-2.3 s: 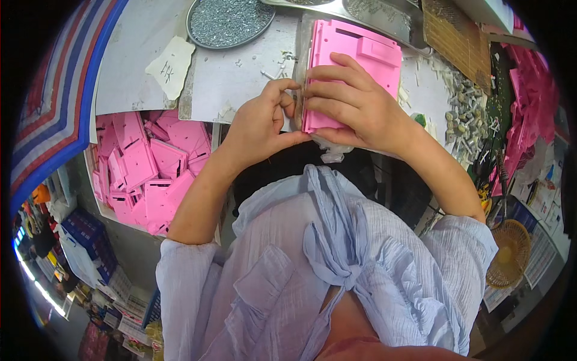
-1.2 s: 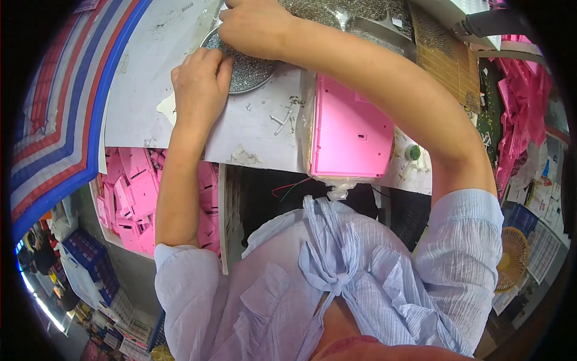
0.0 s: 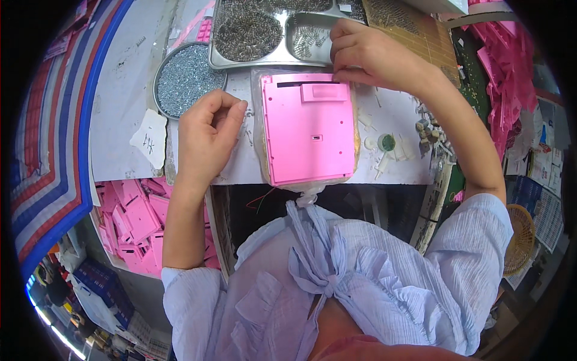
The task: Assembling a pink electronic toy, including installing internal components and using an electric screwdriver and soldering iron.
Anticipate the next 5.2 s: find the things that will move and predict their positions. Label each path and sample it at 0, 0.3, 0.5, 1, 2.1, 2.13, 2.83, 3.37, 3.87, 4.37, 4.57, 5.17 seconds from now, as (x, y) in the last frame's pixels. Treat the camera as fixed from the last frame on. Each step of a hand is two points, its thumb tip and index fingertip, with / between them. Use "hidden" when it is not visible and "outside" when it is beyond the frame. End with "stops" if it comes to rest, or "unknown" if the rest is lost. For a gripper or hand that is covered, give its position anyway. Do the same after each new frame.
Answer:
gray electric screwdriver: hidden hidden hidden hidden hidden hidden hidden hidden (364, 27) (465, 159) (462, 155) (470, 162)
left hand: (242, 107)/(237, 112) (258, 101)/(250, 104) (267, 93)/(253, 97) (200, 82)/(188, 84) (326, 155)/(333, 149) (325, 155)/(333, 150) (288, 160)/(290, 152) (277, 163)/(272, 158) (305, 154)/(302, 150) (308, 157)/(307, 152) (306, 157)/(302, 152) (187, 81)/(182, 80)
right hand: (340, 79)/(341, 68) (341, 79)/(347, 70) (339, 79)/(347, 70) (257, 56)/(257, 51) (396, 140)/(390, 137) (394, 139)/(388, 135) (343, 130)/(338, 115) (370, 123)/(370, 100) outside (434, 203)/(403, 127) (426, 199)/(391, 124) (445, 183)/(420, 129)

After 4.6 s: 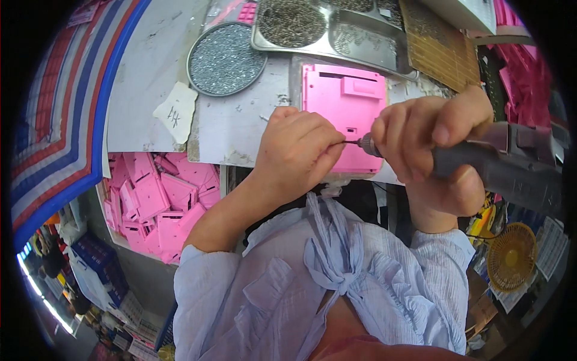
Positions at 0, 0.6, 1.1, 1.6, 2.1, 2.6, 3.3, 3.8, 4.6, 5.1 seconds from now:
gray electric screwdriver: (482, 165) (488, 166) (481, 215) (473, 216) (467, 210) (475, 168) (468, 55) (493, 79) (486, 110) (465, 73)
left hand: (339, 148)/(338, 142) (223, 60)/(218, 58) (201, 46)/(199, 41) (341, 140)/(341, 133) (343, 142)/(340, 136) (344, 144)/(339, 139) (346, 143)/(343, 137) (343, 139)/(344, 132) (342, 134)/(340, 123) (294, 120)/(289, 109)
right hand: (474, 183)/(444, 120) (479, 179)/(459, 131) (452, 227)/(449, 188) (431, 223)/(432, 190) (399, 186)/(413, 178) (405, 142)/(419, 139) (427, 59)/(420, 54) (452, 67)/(441, 48) (476, 164)/(450, 109) (454, 83)/(409, 42)

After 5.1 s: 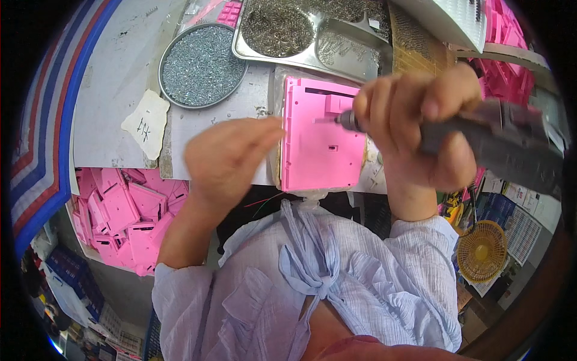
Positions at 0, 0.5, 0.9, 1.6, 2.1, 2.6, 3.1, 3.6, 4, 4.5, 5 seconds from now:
gray electric screwdriver: (473, 143) (424, 49) (394, 49) (455, 147) (421, 212) (394, 188) (378, 208) (398, 255) (364, 266) (485, 178) (478, 194)
left hand: (276, 140)/(271, 128) (305, 159)/(301, 153) (301, 154)/(299, 152) (301, 150)/(297, 140) (296, 166)/(290, 153) (205, 76)/(200, 74) (273, 167)/(273, 159) (283, 186)/(294, 166) (285, 182)/(300, 158) (320, 160)/(342, 138) (313, 161)/(337, 139)
right hand: (461, 150)/(427, 97) (351, 47)/(338, 38) (296, 62)/(316, 59) (412, 174)/(384, 114) (401, 234)/(372, 176) (318, 203)/(321, 161) (288, 221)/(300, 184) (342, 266)/(338, 217) (284, 246)/(294, 227) (447, 161)/(442, 138) (425, 175)/(422, 161)

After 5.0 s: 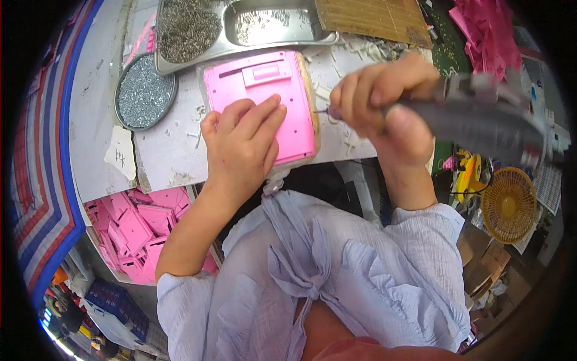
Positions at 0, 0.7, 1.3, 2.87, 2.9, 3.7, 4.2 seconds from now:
closed pink toy case: (263, 105) (155, 187) hidden hidden hidden hidden hidden
gray electric screwdriver: (460, 117) (519, 126) (465, 26) (477, 47) (473, 42) (417, 2) outside
open pink toy case with circuit board: hidden hidden hidden (77, 127) (79, 135) (242, 185) (260, 114)
left hand: (267, 139)/(282, 109) (136, 211)/(117, 212) (81, 172)/(75, 171) (80, 152)/(73, 155) (85, 162)/(78, 165) (160, 155)/(165, 118) (267, 174)/(273, 152)
right hand: (357, 110)/(357, 96) (501, 131)/(492, 101) (420, 20)/outside (445, 53)/(452, 11) (447, 54)/(463, 14) (284, 125)/(230, 121) (301, 107)/(302, 76)

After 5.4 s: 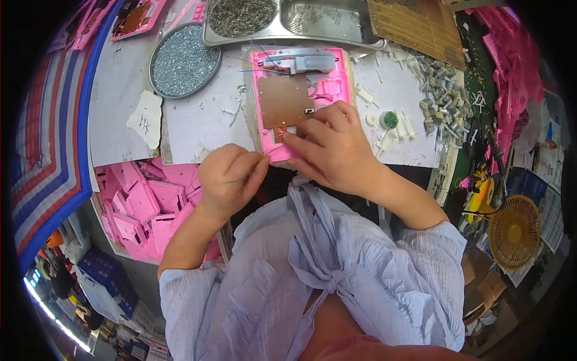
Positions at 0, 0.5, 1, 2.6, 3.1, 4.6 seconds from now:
left hand: (264, 164)/(260, 162) (269, 178)/(268, 167) (264, 169)/(264, 160) (269, 166)/(268, 156) (268, 167)/(267, 156) (317, 3)/(316, 2)
right hand: (296, 163)/(289, 140) (277, 167)/(278, 154) outside (331, 131)/(324, 123) (326, 143)/(324, 131) (412, 118)/(419, 99)

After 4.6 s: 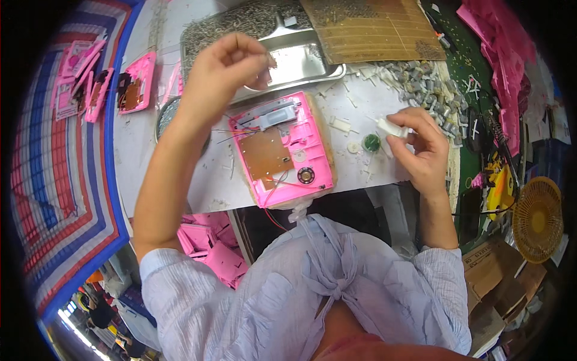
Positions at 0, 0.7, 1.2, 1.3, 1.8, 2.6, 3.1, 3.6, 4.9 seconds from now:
white plastic latch piece: (392, 127) (306, 165) (402, 165) (410, 162) (379, 155) (305, 155) stops
small metal spring: (270, 61) (294, 162) hidden hidden hidden (289, 156) (290, 156) (291, 156) hidden
left hand: (263, 60)/(264, 56) (281, 168)/(295, 158) (307, 151)/(306, 137) (307, 152)/(305, 139) (310, 144)/(308, 139) (283, 160)/(279, 158) (285, 159)/(280, 158) (287, 160)/(281, 159) (288, 188)/(288, 174)
right hand: (389, 138)/(390, 116) (328, 178)/(315, 167) (408, 181)/(388, 157) (417, 178)/(398, 157) (385, 169)/(369, 148) (334, 163)/(323, 150) (332, 163)/(325, 151) (324, 159)/(315, 147) (400, 88)/(404, 78)

